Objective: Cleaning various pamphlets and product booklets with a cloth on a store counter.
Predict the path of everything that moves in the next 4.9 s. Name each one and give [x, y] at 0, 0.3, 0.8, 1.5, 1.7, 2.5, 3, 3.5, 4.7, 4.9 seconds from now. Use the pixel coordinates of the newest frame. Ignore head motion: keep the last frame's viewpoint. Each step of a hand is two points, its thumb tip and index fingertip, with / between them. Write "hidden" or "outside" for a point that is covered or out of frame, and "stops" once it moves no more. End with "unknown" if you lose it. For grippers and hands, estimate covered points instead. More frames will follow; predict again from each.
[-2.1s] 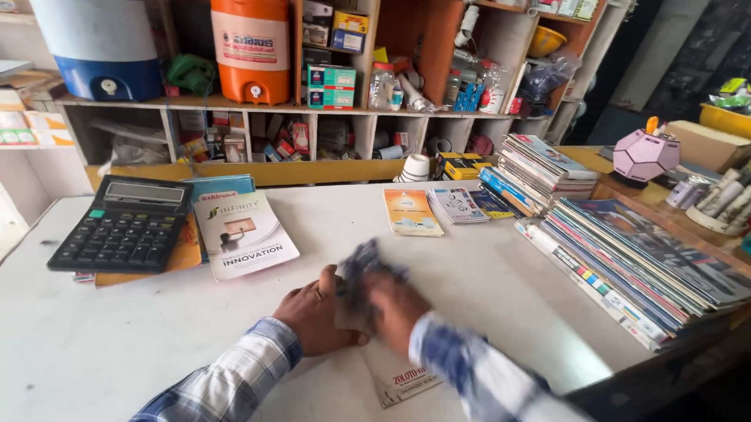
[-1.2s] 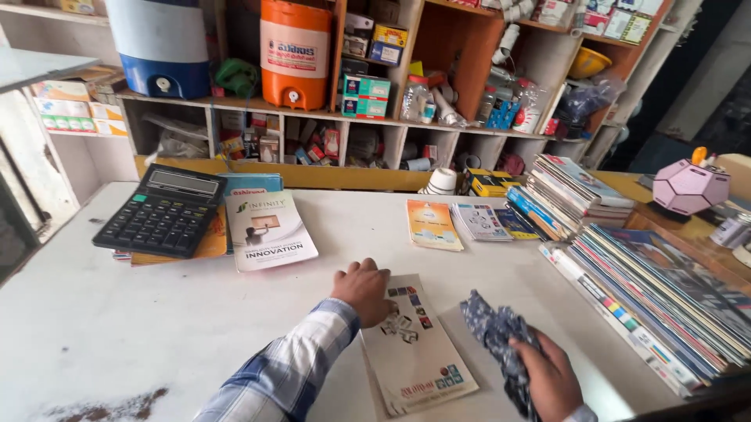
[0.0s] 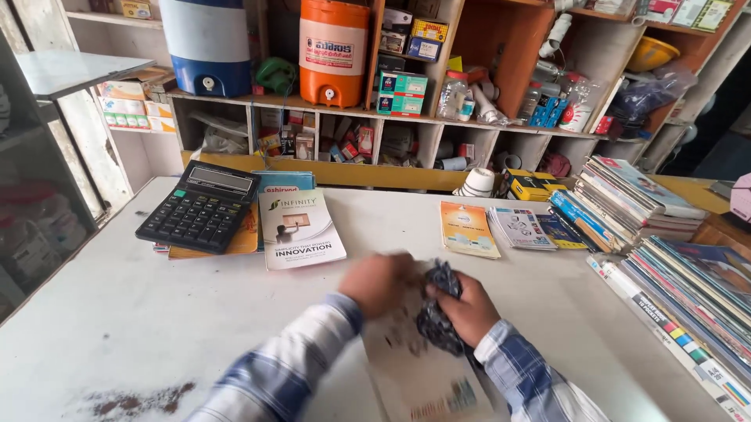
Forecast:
dark blue patterned cloth: [439, 309] [437, 313] [452, 306] [426, 331] [473, 297] [534, 268] [447, 280] [383, 273] [528, 377] [399, 334]
white Zoloto valve booklet: [420, 358] [412, 363] [352, 234] [424, 224] [437, 248] [445, 326] [422, 327] [464, 321] [449, 334] [473, 328]
left hand: [406, 279]/[406, 268] [408, 270]/[407, 268] [296, 197]/[292, 202] [397, 254]/[384, 240] [407, 271]/[396, 256] [375, 355]/[406, 340] [404, 374]/[400, 352] [399, 376]/[393, 346] [403, 359]/[395, 297] [394, 362]/[382, 286]
right hand: [427, 291]/[428, 291] [427, 295]/[427, 292] [449, 293]/[448, 289] [450, 272]/[440, 274] [483, 264]/[463, 263] [579, 242]/[539, 240] [447, 311]/[446, 290] [395, 306]/[387, 282] [521, 384]/[509, 370] [423, 358]/[417, 324]

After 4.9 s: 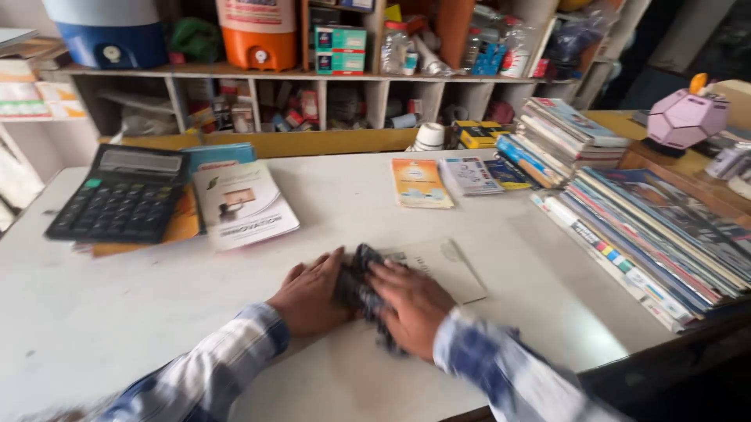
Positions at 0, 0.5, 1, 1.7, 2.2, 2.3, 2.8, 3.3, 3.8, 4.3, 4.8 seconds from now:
dark blue patterned cloth: [363, 288] [359, 267] [405, 290] [530, 326] [512, 329] [526, 327] [501, 329] [498, 313] [525, 322] [527, 327] [538, 320]
white Zoloto valve booklet: [432, 272] [430, 266] [425, 276] [430, 269] [496, 240] [523, 216] [543, 256] [534, 248] stops
white Infinity Innovation booklet: [244, 204] [244, 204] [244, 204] [244, 204] [244, 204] [244, 204] [244, 204] [244, 204] [234, 199] [249, 193] [405, 301]
left hand: [361, 315]/[341, 246] [367, 312]/[338, 245] [368, 313]/[340, 245] [382, 243]/[385, 225] [461, 196]/[473, 194] [475, 177]/[484, 176] [509, 239]/[518, 238] [316, 226]/[309, 186] [260, 241]/[266, 222] [251, 215]/[255, 205] [420, 346]/[417, 337]
right hand: [388, 306]/[379, 276] [381, 286]/[370, 261] [427, 319]/[416, 290] [537, 328]/[537, 309] [529, 345]/[530, 338] [535, 345]/[538, 337] [515, 353]/[512, 342] [516, 329]/[514, 317] [528, 329]/[532, 320] [536, 333]/[534, 323] [545, 313]/[541, 306]

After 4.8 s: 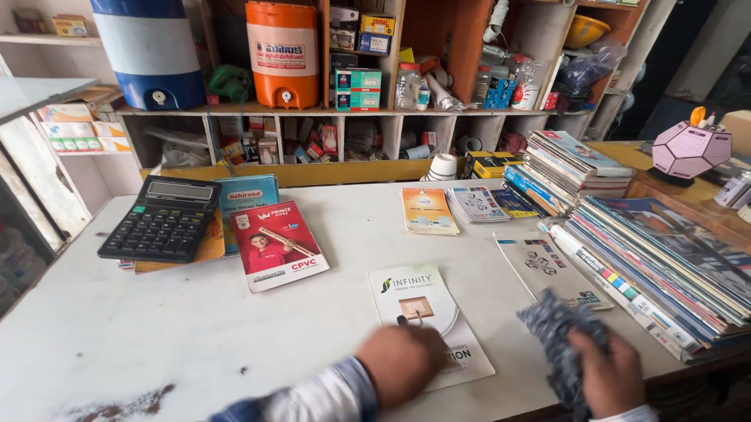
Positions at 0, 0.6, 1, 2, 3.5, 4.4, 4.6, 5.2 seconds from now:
dark blue patterned cloth: [561, 346] [393, 264] [418, 286] [414, 249] [545, 350] [399, 288] [512, 294] [429, 281]
white Infinity Innovation booklet: [425, 322] [428, 345] [433, 337] [430, 331] [434, 269] [442, 331] [444, 329] [442, 337]
left hand: [440, 366]/[437, 358] [404, 343]/[365, 262] [404, 347]/[361, 250] [404, 340]/[381, 282] [398, 248]/[399, 235] [393, 386]/[416, 359] [385, 385]/[407, 355] [401, 380]/[405, 349]
right hand: [568, 338]/[564, 332] [413, 284]/[402, 258] [430, 303]/[415, 275] [416, 276]/[415, 252] [544, 337]/[543, 321] [428, 313]/[410, 297] [499, 272]/[496, 266] [446, 307]/[435, 285]

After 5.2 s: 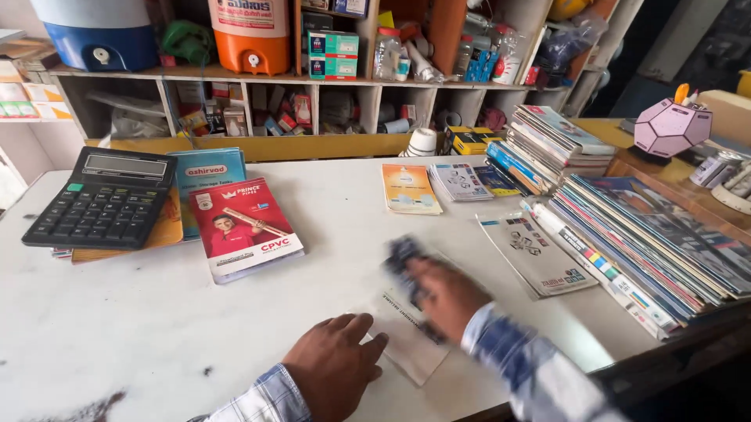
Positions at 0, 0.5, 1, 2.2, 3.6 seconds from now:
dark blue patterned cloth: [407, 267] [410, 330] [412, 346] [398, 279] [603, 349]
white Infinity Innovation booklet: [420, 328] [459, 325] [460, 334] [428, 331] [502, 279]
left hand: [376, 374]/[381, 340] [380, 384]/[377, 371] [383, 391]/[380, 375] [376, 386]/[376, 374] [477, 225]/[476, 186]
right hand: [424, 295]/[414, 272] [431, 366]/[405, 333] [440, 387]/[414, 356] [423, 313]/[401, 289] [607, 356]/[610, 331]

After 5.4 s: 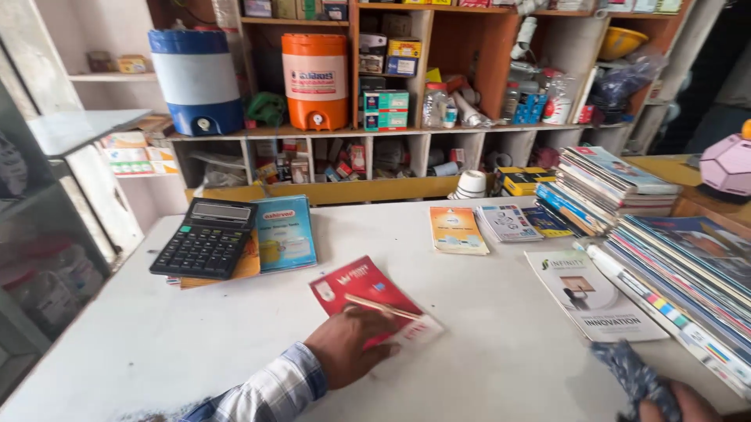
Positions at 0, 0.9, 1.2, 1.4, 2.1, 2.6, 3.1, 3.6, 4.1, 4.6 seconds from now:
dark blue patterned cloth: [634, 377] [427, 323] [384, 303] [412, 291] [352, 288] [386, 312] [416, 286] [383, 310] [390, 316] [408, 314]
red Prince Pipes booklet: [375, 307] [427, 351] [460, 335] [424, 359] [385, 361] [359, 348] [345, 322] [356, 351] [360, 356] [272, 240]
left hand: [386, 347]/[384, 323] [377, 340]/[380, 307] [375, 338]/[372, 292] [373, 332]/[367, 303] [350, 286]/[341, 260] [345, 274]/[333, 258] [309, 253]/[296, 245] [335, 277]/[345, 258] [346, 273]/[350, 266] [212, 223]/[215, 222]
right hand: [708, 392]/[704, 370] [454, 352]/[440, 318] [407, 336]/[402, 308] [412, 336]/[408, 307] [364, 283]/[365, 260] [377, 286]/[374, 271] [414, 259]/[412, 261] [373, 281]/[369, 276] [370, 283]/[367, 282] [394, 294]/[400, 280]

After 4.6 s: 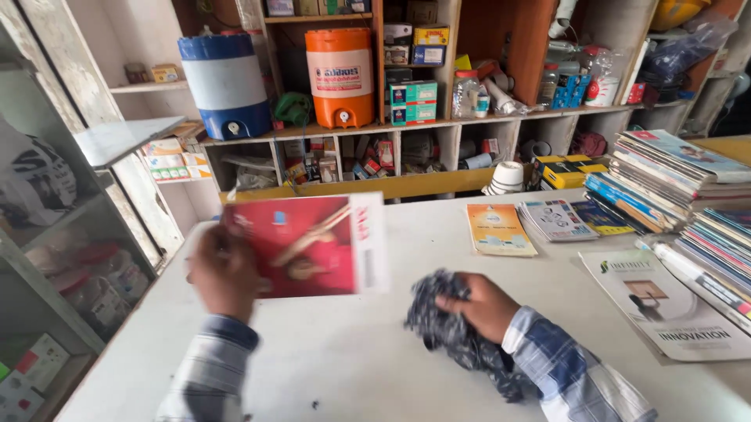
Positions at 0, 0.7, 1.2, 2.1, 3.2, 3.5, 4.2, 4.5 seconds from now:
dark blue patterned cloth: [452, 326] [465, 293] [582, 252] [427, 316] [445, 328] [444, 341] [508, 382] [497, 375]
red Prince Pipes booklet: [305, 246] [425, 247] [460, 308] [476, 308] [404, 306] [482, 284] [452, 323] [374, 267]
left hand: [247, 231]/[249, 230] [381, 269]/[372, 267] [401, 333]/[414, 323] [377, 290]/[375, 269] [449, 370]/[451, 344] [396, 295]/[391, 267] [400, 319]/[395, 285] [334, 264]/[334, 236]
right hand: [433, 302]/[437, 285] [496, 238]/[471, 245] [549, 221]/[516, 221] [490, 287]/[484, 269] [489, 305]/[475, 293] [483, 288]/[481, 270] [519, 396]/[502, 359] [486, 311]/[508, 267]

